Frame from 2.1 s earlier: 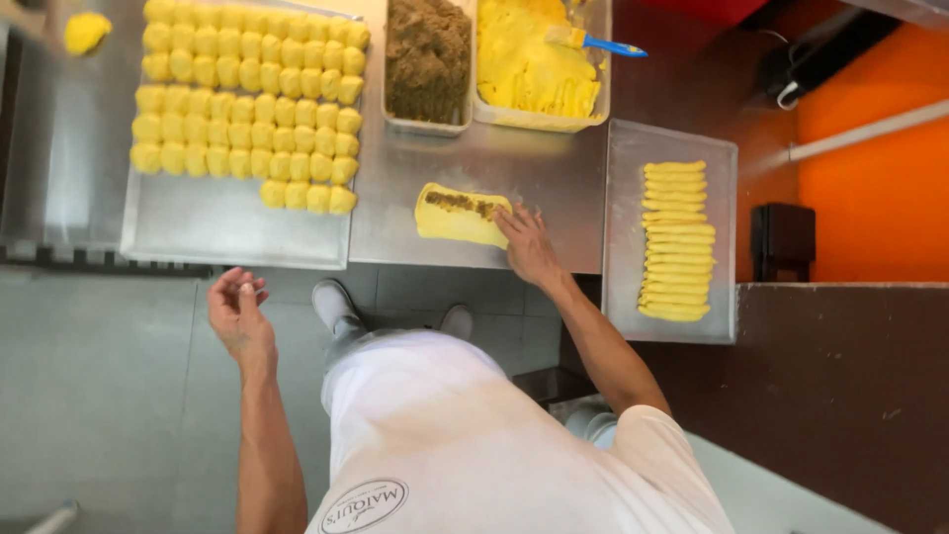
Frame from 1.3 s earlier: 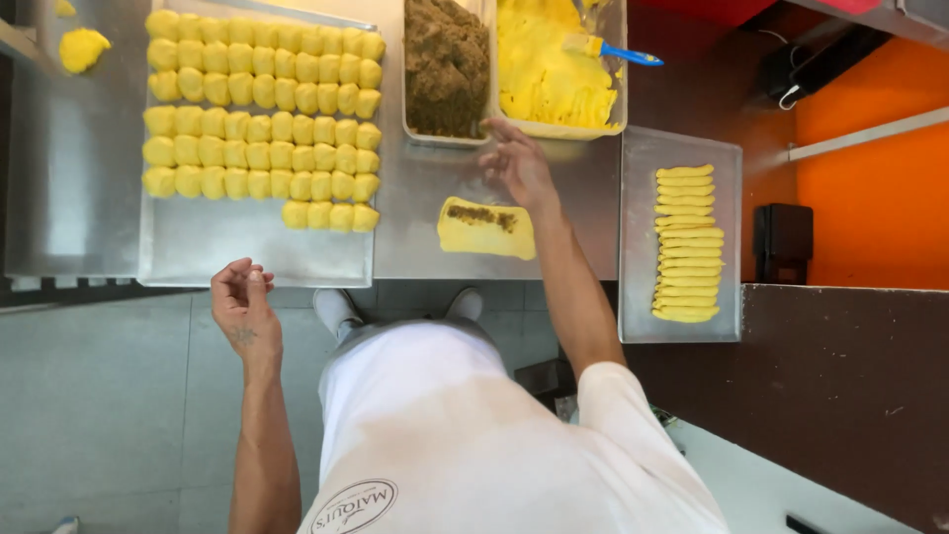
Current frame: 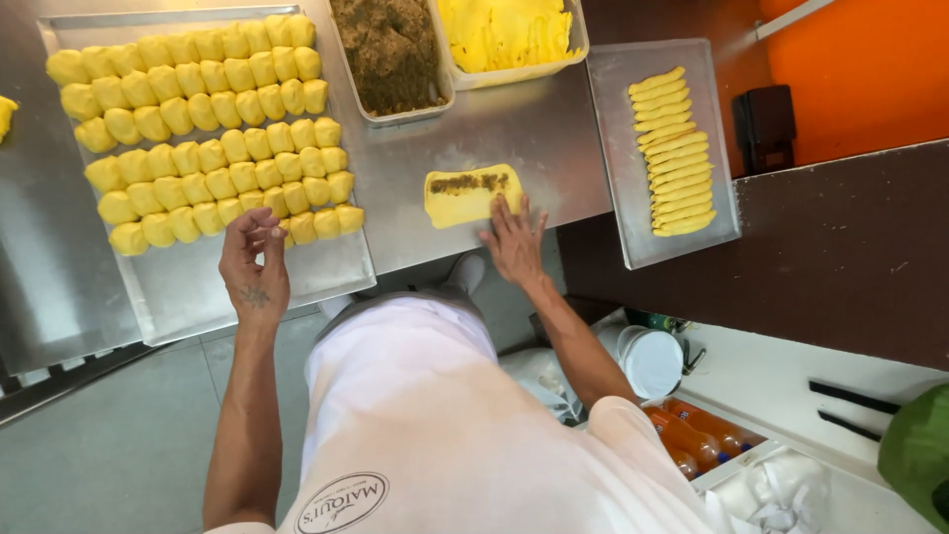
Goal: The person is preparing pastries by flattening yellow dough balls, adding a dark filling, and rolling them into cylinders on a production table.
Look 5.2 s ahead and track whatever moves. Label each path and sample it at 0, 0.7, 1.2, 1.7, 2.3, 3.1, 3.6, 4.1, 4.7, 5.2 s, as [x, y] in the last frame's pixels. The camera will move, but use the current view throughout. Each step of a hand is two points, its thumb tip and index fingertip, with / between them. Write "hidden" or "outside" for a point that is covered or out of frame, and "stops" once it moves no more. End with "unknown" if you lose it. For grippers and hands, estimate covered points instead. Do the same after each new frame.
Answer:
yellow dough piece with dark filling: [472, 196] [473, 190] [469, 194] [470, 189] [474, 192] [477, 200] [486, 198] [493, 194] [481, 198] [504, 201]
left hand: [274, 229]/[268, 212] [394, 224]/[391, 211] [376, 225]/[374, 216] [383, 246]/[389, 232] [417, 189]/[413, 181] [402, 326]/[396, 316] [423, 215]/[419, 203] [460, 181]/[432, 160] [442, 185]/[438, 172] [482, 243]/[482, 216]
right hand: [481, 232]/[492, 203] [503, 206]/[494, 178] [478, 206]/[500, 176] [463, 193]/[492, 168] [480, 227]/[493, 191] [480, 185]/[464, 181] [501, 221]/[513, 178] [511, 240]/[513, 204] [583, 202]/[578, 192] [569, 230]/[565, 221]

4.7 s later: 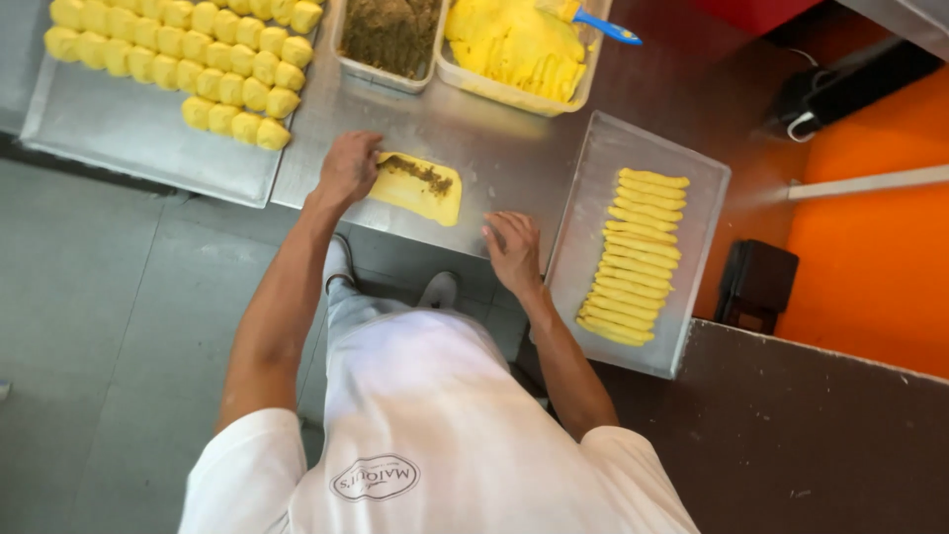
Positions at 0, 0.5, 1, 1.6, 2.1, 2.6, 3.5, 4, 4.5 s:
yellow dough piece with dark filling: [414, 187] [417, 191] [395, 181] [398, 192] [424, 193] [429, 201] [427, 236] [627, 229] [629, 213]
left hand: [379, 152]/[382, 139] [373, 217]/[388, 194] [380, 186]/[380, 168] [371, 178]/[378, 165] [405, 188]/[386, 153] [413, 223]/[388, 178] [405, 262]/[402, 232] [612, 233]/[624, 218] [576, 228]/[587, 212]
right hand: [484, 228]/[485, 217] [456, 247]/[455, 236] [389, 189]/[391, 168] [381, 174]/[382, 161] [494, 234]/[488, 221] [461, 238]/[450, 223] [459, 245]/[448, 225] [655, 243]/[663, 225] [648, 208]/[661, 190]

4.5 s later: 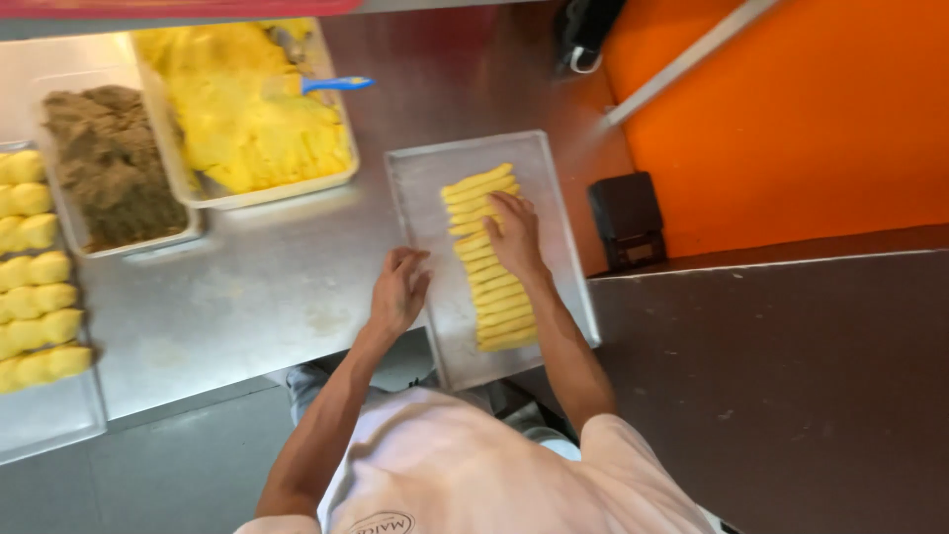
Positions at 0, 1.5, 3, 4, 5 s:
yellow dough piece with dark filling: [477, 225] [494, 245] stops
yellow dough piece: hidden [272, 324] [242, 340] [223, 344] [245, 326]
left hand: [427, 275]/[427, 255] [271, 308]/[274, 296] [215, 349]/[216, 335] [163, 363]/[146, 341] [227, 303]/[208, 297]
right hand: [484, 217]/[484, 196] [281, 344]/[276, 330] [219, 378]/[211, 348] [169, 386]/[177, 357] [224, 318]/[248, 293]

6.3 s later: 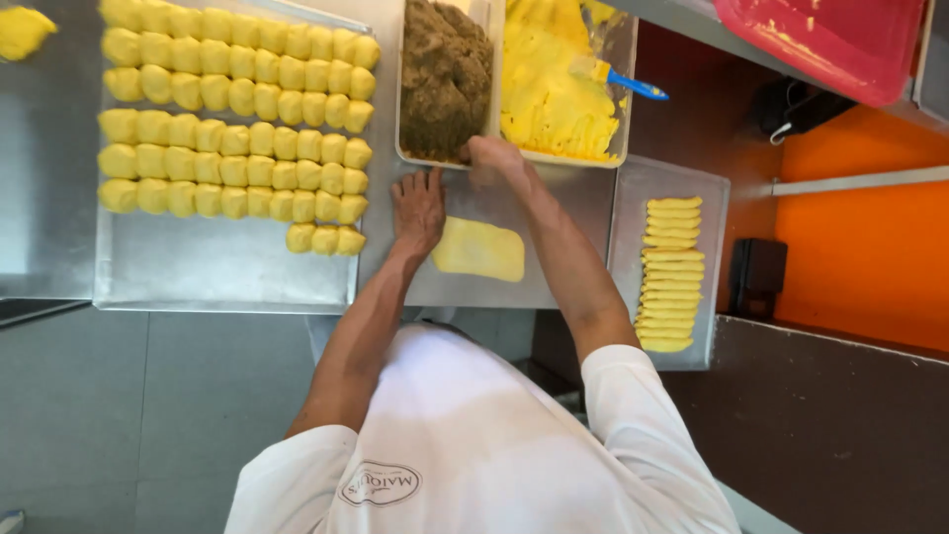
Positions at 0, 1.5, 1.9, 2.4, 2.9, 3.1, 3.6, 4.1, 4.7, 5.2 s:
yellow dough piece: [479, 249] [482, 251] [480, 249] [477, 248] [473, 238] [477, 238] [472, 233] [471, 229] [507, 255] [489, 251]
left hand: [444, 190]/[438, 169] [376, 362]/[379, 350] [418, 338]/[421, 328] [409, 263]/[414, 255] [364, 220]/[372, 213] [338, 214]/[349, 211] [320, 203]/[330, 200] [383, 236]/[389, 231] [453, 253]/[448, 240] [438, 215]/[427, 189]
right hand: [476, 186]/[462, 163] [492, 275]/[475, 247] [540, 285]/[517, 265] [503, 274]/[508, 245] [476, 249]/[512, 234] [462, 253]/[494, 240] [384, 233]/[420, 217] [489, 253]/[549, 233] [520, 242]/[526, 208] [518, 224]/[538, 189]

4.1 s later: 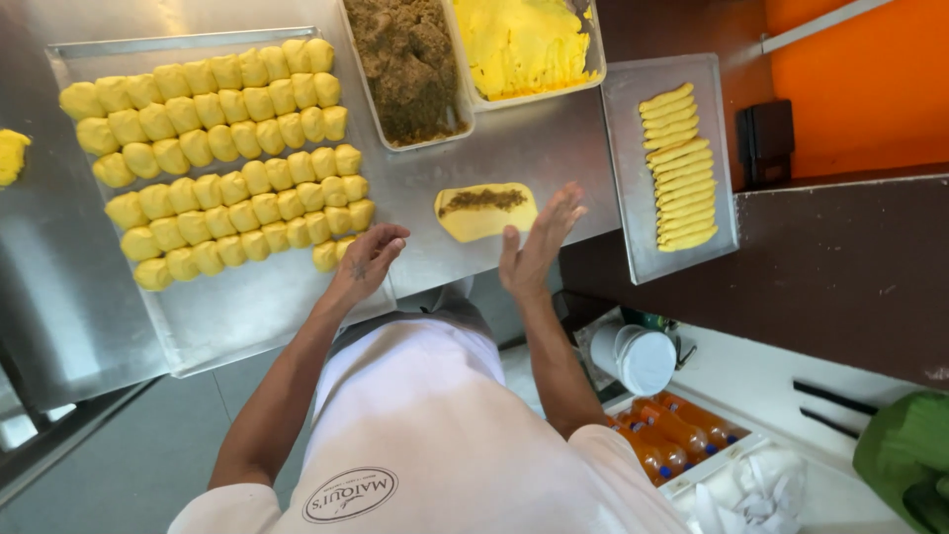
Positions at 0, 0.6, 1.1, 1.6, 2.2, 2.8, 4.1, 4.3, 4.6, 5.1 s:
yellow dough piece: [485, 211] [523, 220] [504, 220] [517, 220] [535, 217] [520, 238] [681, 141] stops
left hand: [403, 240]/[406, 233] [473, 235]/[463, 224] [443, 199]/[425, 178] [494, 247]/[479, 222] [519, 228]/[503, 203] [520, 261]/[499, 231] [663, 153]/[659, 145] [656, 172]/[657, 161] [469, 236]/[467, 225] [331, 254]/[308, 257]
right hand: [509, 228]/[560, 191] [531, 201]/[527, 168] [525, 186]/[534, 147] [604, 184]/[608, 164] [625, 209]/[620, 198] [537, 231]/[516, 216] [703, 137]/[707, 128] [702, 131]/[707, 115] [578, 105]/[572, 80] [576, 102]/[565, 84]

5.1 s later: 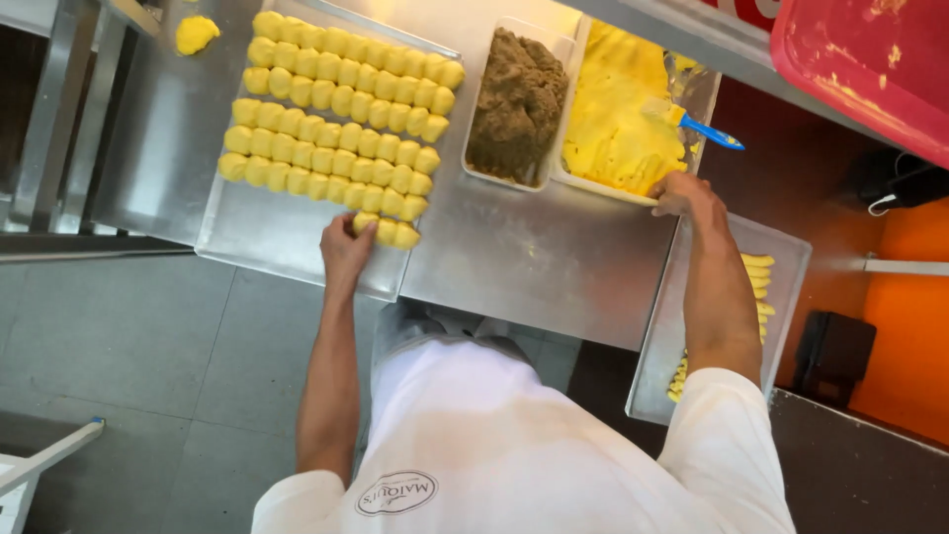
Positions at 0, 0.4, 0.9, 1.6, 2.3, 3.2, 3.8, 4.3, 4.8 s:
yellow dough piece: [365, 225] [490, 284] [542, 289] [555, 296] [517, 291] [520, 291] [519, 299] [518, 297] [512, 281]
left hand: [373, 223]/[355, 216] [483, 286]/[480, 263] [535, 273]/[535, 265] [538, 294]/[541, 275] [484, 281]/[484, 266] [478, 281]/[484, 274] [507, 274]/[512, 262] [511, 296]/[505, 285] [502, 239]/[481, 229]
right hand: [652, 214]/[650, 195] [696, 250]/[660, 242] [526, 318]/[538, 292] [537, 336]/[547, 310] [464, 309]/[480, 284] [488, 300]/[518, 280] [453, 316]/[465, 289] [508, 309]/[527, 293] [517, 257]/[544, 241]

